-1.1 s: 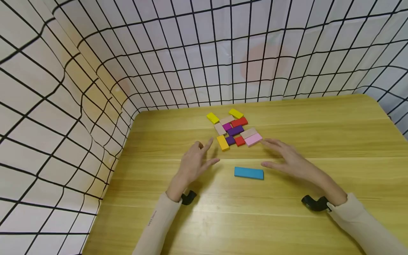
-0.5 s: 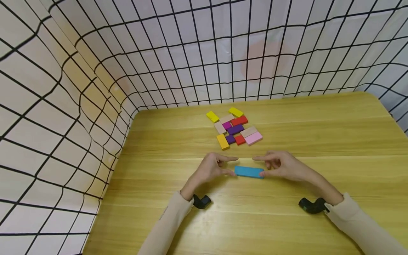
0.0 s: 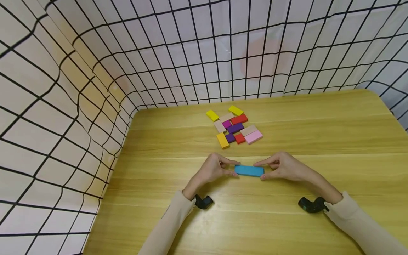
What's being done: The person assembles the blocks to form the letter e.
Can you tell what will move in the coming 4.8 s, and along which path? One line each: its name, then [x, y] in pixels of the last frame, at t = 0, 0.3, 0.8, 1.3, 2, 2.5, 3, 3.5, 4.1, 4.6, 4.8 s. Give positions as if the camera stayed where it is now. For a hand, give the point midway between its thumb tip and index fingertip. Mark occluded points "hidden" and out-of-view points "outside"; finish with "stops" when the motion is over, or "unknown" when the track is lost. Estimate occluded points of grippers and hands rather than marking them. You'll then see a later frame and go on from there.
orange-yellow block: [222, 140] [222, 140] [222, 140] [222, 140] [223, 141] [225, 141] [225, 147] [224, 150] [220, 163] [220, 170] [222, 171]
left hand: [242, 170] [241, 171] [231, 150] [227, 138] [224, 141] [225, 138] [223, 144] [224, 147] [220, 162] [221, 170] [222, 171]

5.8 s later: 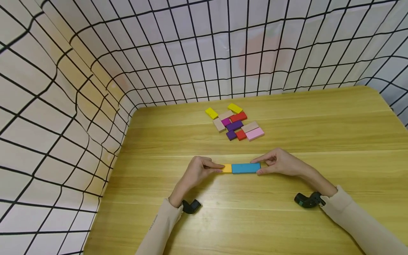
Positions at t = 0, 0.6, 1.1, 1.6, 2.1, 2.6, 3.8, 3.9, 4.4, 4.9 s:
pink block: [255, 134] [255, 134] [255, 134] [254, 134] [258, 138] [261, 141] [259, 153] stops
right hand: [257, 167] [257, 161] [261, 136] [259, 133] [264, 139] [267, 143] [264, 156] stops

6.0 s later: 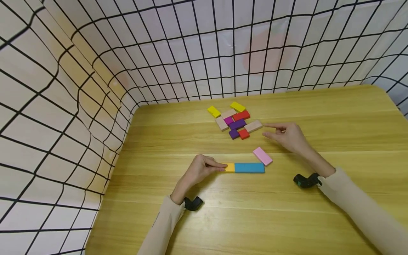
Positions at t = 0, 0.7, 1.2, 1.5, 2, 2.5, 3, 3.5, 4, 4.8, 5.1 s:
natural wood block: [253, 126] [254, 129] [259, 130] [259, 135] [252, 140] [242, 137] [247, 140] stops
right hand: [265, 130] [260, 127] [265, 131] [265, 137] [257, 142] [248, 139] [253, 142] [253, 143] [252, 139] [241, 122] [244, 123]

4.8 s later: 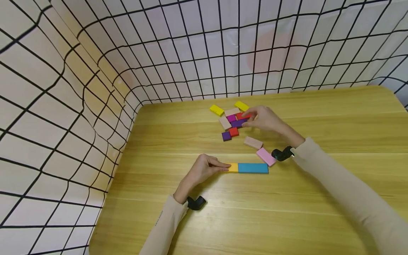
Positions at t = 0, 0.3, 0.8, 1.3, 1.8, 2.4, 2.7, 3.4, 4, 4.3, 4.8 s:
long purple block: [238, 123] [238, 123] [239, 124] [242, 126] [234, 141] [232, 133] [233, 129] [234, 136] [234, 137] stops
right hand: [245, 122] [248, 123] [244, 123] [247, 127] [240, 142] [237, 134] [239, 131] [240, 137] [240, 137] [240, 138] [240, 133]

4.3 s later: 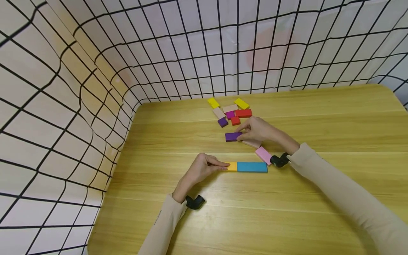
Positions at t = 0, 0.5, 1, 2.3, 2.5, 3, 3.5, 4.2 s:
long red block: [244, 113] [244, 113] [243, 113] [228, 125] [217, 133] [214, 140] [215, 141] [216, 143]
right hand: [239, 136] [239, 132] [247, 114] [232, 126] [222, 133] [218, 139] stops

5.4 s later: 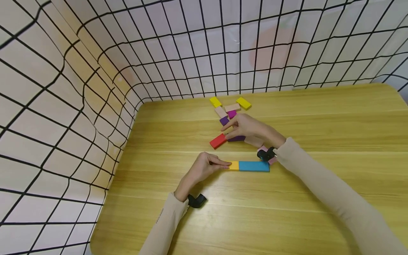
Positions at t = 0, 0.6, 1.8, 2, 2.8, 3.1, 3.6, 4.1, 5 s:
small red square block: hidden [238, 123] [240, 125] [240, 125] [241, 124] [242, 127] [223, 150] [214, 163] [215, 166]
left hand: [231, 166] [231, 166] [231, 166] [231, 166] [230, 165] [225, 162] [212, 159] [211, 145] [220, 137]
right hand: [226, 134] [241, 123] [241, 124] [242, 124] [243, 124] [244, 128] [225, 150] [217, 164] [218, 166]

